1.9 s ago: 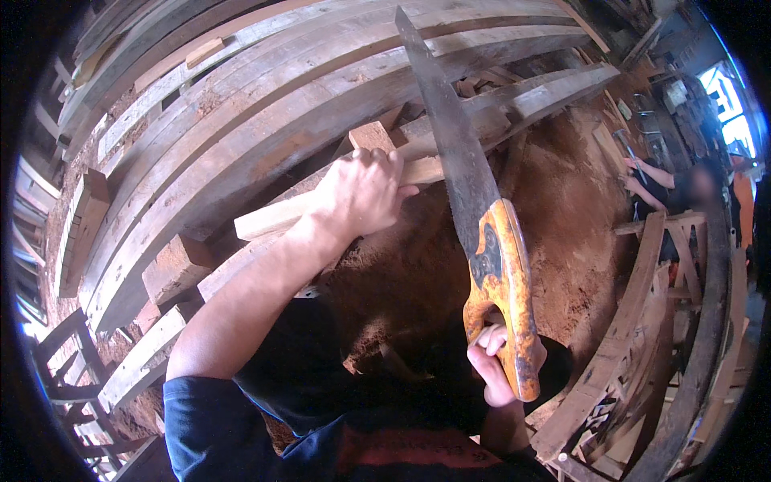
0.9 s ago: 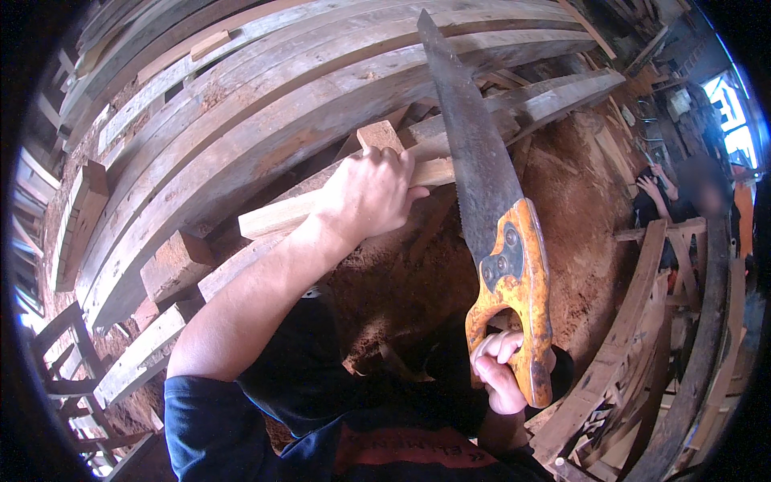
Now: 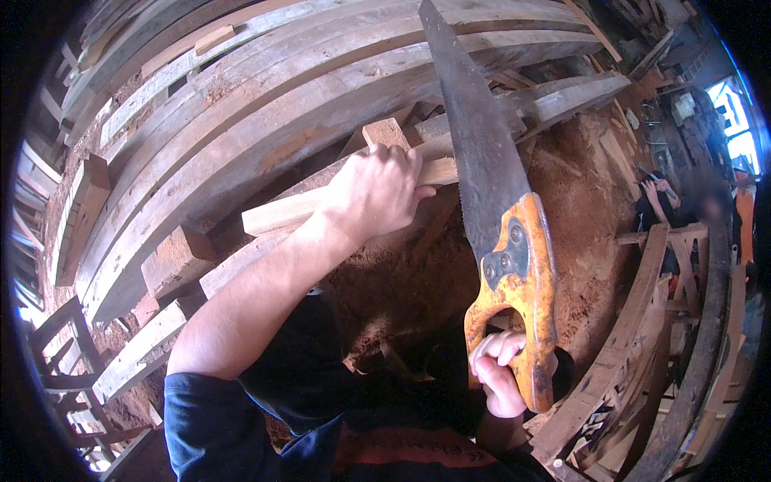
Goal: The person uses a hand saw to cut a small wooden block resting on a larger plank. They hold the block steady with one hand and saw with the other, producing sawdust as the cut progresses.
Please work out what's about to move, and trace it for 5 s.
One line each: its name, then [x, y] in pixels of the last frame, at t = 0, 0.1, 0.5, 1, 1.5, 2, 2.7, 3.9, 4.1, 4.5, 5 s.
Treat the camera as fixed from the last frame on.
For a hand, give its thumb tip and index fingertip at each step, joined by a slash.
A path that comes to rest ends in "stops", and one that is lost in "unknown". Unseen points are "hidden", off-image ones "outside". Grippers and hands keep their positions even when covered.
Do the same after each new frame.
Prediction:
hand saw with orange handle: [499, 208] [494, 207] [496, 209] [498, 214] [506, 200] [495, 196] [491, 186] [477, 203] [488, 199] [485, 205] [487, 198]
right hand: [470, 363]/[495, 357] [469, 358]/[494, 352] [473, 361]/[495, 353] [469, 368]/[499, 353] [479, 353]/[505, 341] [481, 348]/[501, 340] [476, 330]/[495, 323] [441, 342]/[458, 343] [465, 344]/[488, 340] [458, 347]/[481, 344] [472, 343]/[493, 335]

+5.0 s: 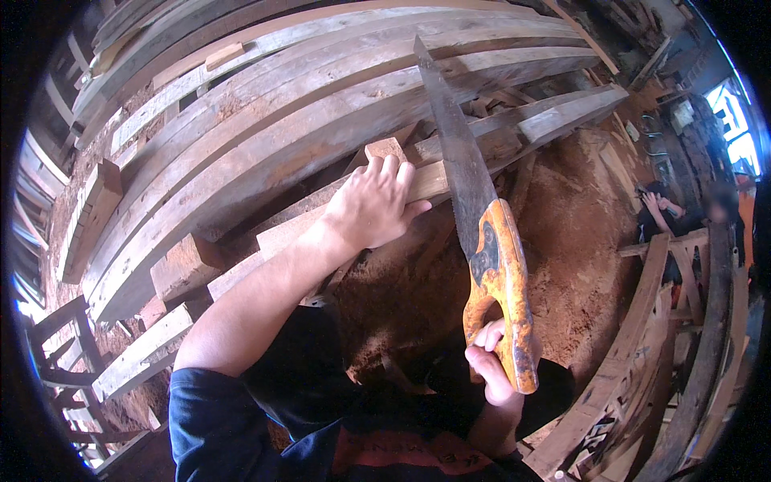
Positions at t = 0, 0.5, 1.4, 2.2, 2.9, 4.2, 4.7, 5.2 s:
hand saw with orange handle: [479, 212] [478, 215] [483, 216] [489, 209] [489, 236] [486, 201] [553, 200] [509, 211]
left hand: [426, 204]/[397, 176] [428, 204]/[399, 177] [429, 205]/[399, 174] [436, 220]/[404, 189] [433, 198]/[397, 171] [428, 215]/[401, 178] [427, 201]/[395, 172] [425, 203]/[390, 178]
right hand: [467, 349]/[487, 342] [460, 349]/[478, 342] [481, 351]/[482, 337] [475, 329]/[474, 324] [470, 362]/[473, 361] [460, 320]/[461, 323] [558, 319]/[549, 320] [509, 321]/[504, 321]

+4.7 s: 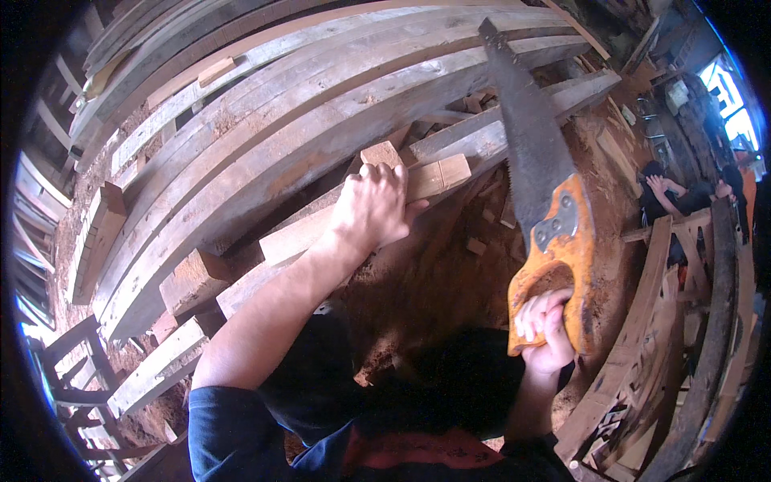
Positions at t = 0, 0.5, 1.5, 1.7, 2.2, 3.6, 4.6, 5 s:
hand saw with orange handle: [545, 193] [503, 206] stops
right hand: [557, 310]/[548, 311] [510, 314]/[506, 315] [489, 322]/[490, 326] [485, 319]/[488, 323] [500, 317]/[502, 314] [504, 315]/[505, 314] [498, 317]/[502, 315] [497, 316]/[497, 316]

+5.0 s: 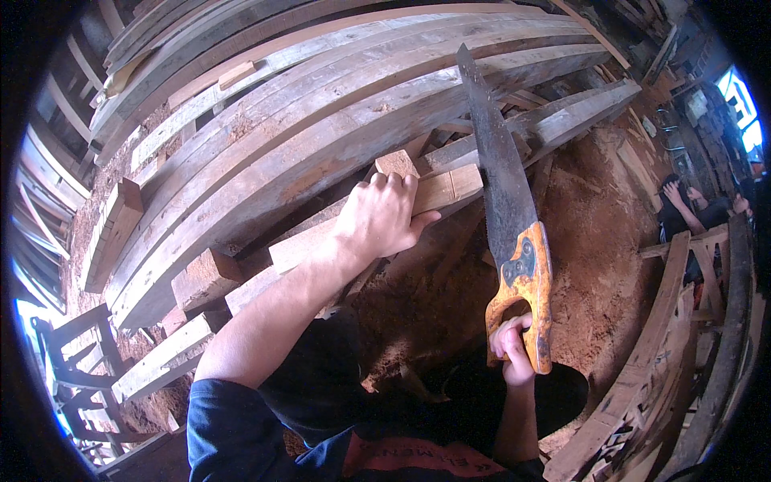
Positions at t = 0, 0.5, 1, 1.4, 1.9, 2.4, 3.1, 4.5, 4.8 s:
hand saw with orange handle: [511, 219] [511, 219] [511, 219] [511, 219] [511, 221] [506, 225] [489, 228] [494, 224] [483, 231]
right hand: [506, 332]/[505, 332] [505, 332]/[510, 330] [503, 334]/[508, 329] [503, 334]/[507, 329] [502, 342]/[508, 332] [499, 365]/[508, 352] [483, 376]/[491, 361] [519, 360]/[511, 351] [472, 364]/[474, 360]

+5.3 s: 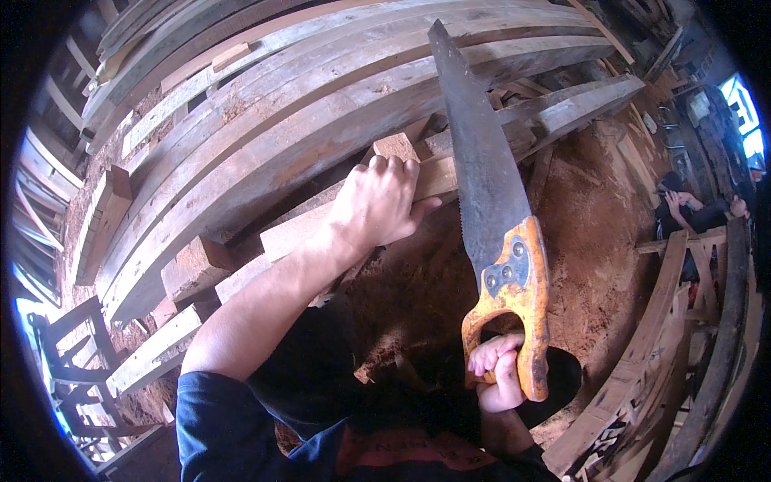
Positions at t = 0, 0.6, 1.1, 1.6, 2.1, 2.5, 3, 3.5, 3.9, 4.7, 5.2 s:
hand saw with orange handle: [498, 218] [495, 215] [504, 218] [494, 219] [492, 220] [482, 221] [488, 218] [482, 226] [490, 232] [492, 240] [486, 247]
right hand: [500, 357]/[499, 346] [495, 360]/[498, 343] [483, 369]/[494, 353] [477, 372]/[488, 356] [476, 369]/[484, 356] [459, 360]/[472, 360] [471, 355]/[478, 355] [463, 379]/[473, 354] [471, 378]/[479, 373] [483, 380]/[485, 370] [462, 394]/[471, 383]

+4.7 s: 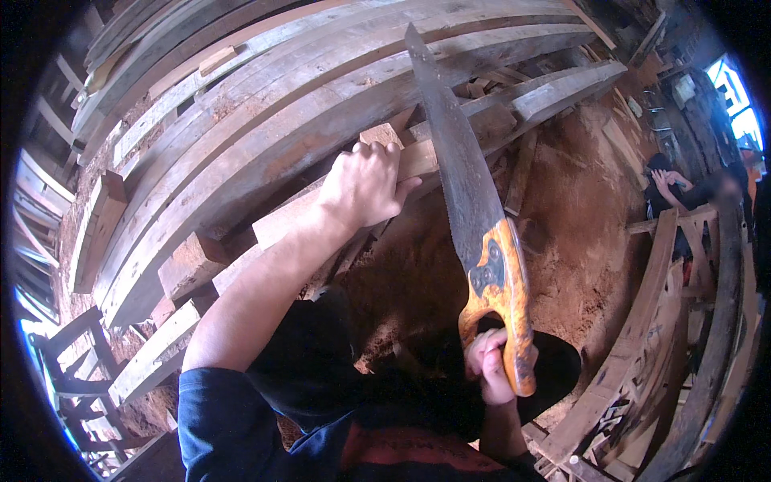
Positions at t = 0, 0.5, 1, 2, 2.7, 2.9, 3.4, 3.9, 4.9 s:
hand saw with orange handle: [478, 218] [474, 226] [474, 206] [478, 219] [478, 212] [482, 190] [475, 200] [478, 214] [485, 212]
short pale wooden block: [357, 190] [354, 192] [356, 182] [368, 183] [365, 180] [369, 181] [360, 174] [369, 176] [368, 169]
left hand: [416, 179]/[381, 158] [418, 184]/[383, 160] [420, 166]/[385, 148] [429, 179]/[398, 144] [425, 174]/[396, 139] [428, 177]/[401, 141] [420, 163]/[383, 138] [435, 170]/[403, 140] [429, 160]/[397, 140]
right hand: [480, 355]/[481, 346] [460, 371]/[468, 360] [459, 342]/[467, 339] [450, 347]/[462, 348] [465, 345]/[470, 337] [466, 317]/[472, 318] [462, 331]/[471, 331] [451, 343]/[460, 345] [467, 345]/[478, 341]

